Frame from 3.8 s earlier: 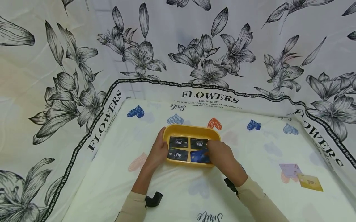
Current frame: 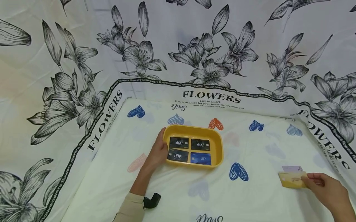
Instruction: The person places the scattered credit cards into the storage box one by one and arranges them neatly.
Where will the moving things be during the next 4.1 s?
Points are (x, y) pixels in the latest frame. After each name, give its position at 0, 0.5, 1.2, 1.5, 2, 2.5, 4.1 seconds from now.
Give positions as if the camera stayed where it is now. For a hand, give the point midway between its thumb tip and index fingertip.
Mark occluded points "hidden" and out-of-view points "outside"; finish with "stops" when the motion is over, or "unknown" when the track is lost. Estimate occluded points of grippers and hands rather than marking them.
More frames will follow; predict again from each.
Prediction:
gold card: (293, 180) (270, 159) (242, 147) (231, 143) (210, 139) (188, 138) (179, 142)
right hand: (305, 179) (279, 158) (249, 144) (237, 139) (214, 133) (191, 134) (217, 136)

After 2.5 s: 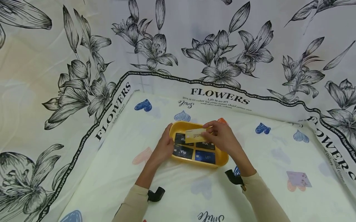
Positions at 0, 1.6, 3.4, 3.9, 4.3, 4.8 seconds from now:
gold card: (196, 136) (184, 139) stops
light purple card: (299, 179) (299, 179) (299, 176) (300, 175) (292, 175) (290, 168)
right hand: (199, 132) (226, 136) (302, 181) (305, 178) (303, 175) (301, 166)

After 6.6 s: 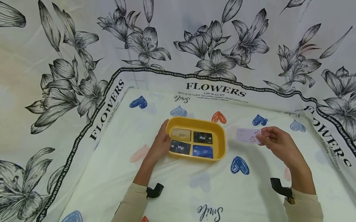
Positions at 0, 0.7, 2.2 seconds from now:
light purple card: (249, 136) (219, 132) (200, 137)
right hand: (256, 134) (222, 128) (205, 134)

